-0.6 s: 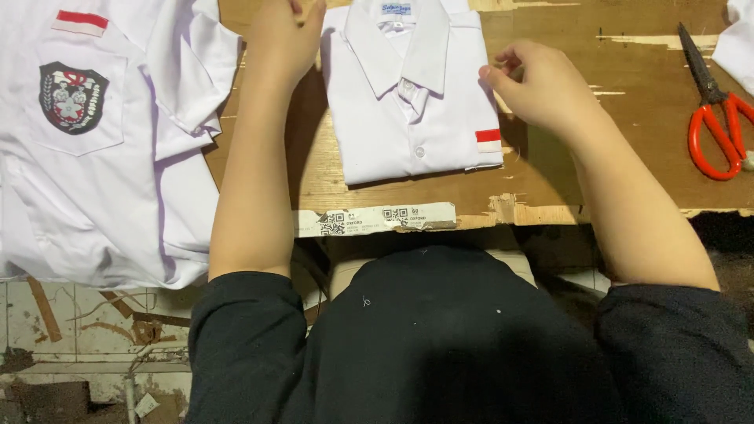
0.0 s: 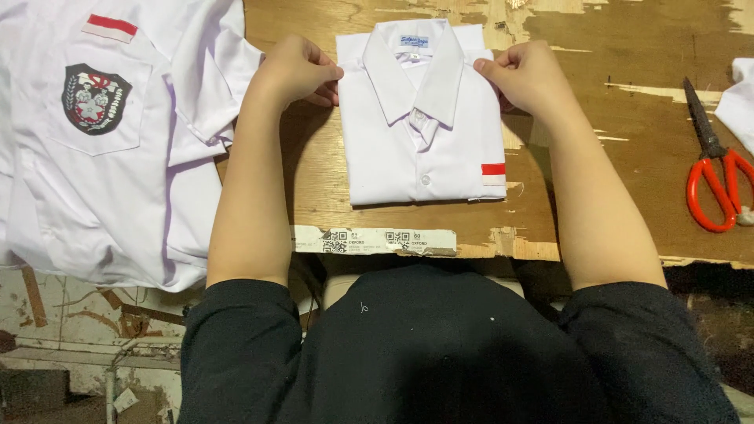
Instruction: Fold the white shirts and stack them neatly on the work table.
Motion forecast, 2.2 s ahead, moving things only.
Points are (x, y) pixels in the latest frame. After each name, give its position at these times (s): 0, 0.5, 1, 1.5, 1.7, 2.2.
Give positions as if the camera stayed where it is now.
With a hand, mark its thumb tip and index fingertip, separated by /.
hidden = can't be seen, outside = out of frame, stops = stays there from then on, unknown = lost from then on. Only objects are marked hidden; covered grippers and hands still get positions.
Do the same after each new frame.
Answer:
folded white shirt: (421, 115) (413, 106) (426, 73) (463, 5) outside outside
left hand: (337, 74)/(337, 84) (344, 67)/(322, 94) (356, 50)/(338, 43) (394, 44)/outside outside outside
right hand: (476, 61)/(496, 83) (480, 50)/(493, 61) (488, 58)/(488, 44) (532, 20)/outside outside outside

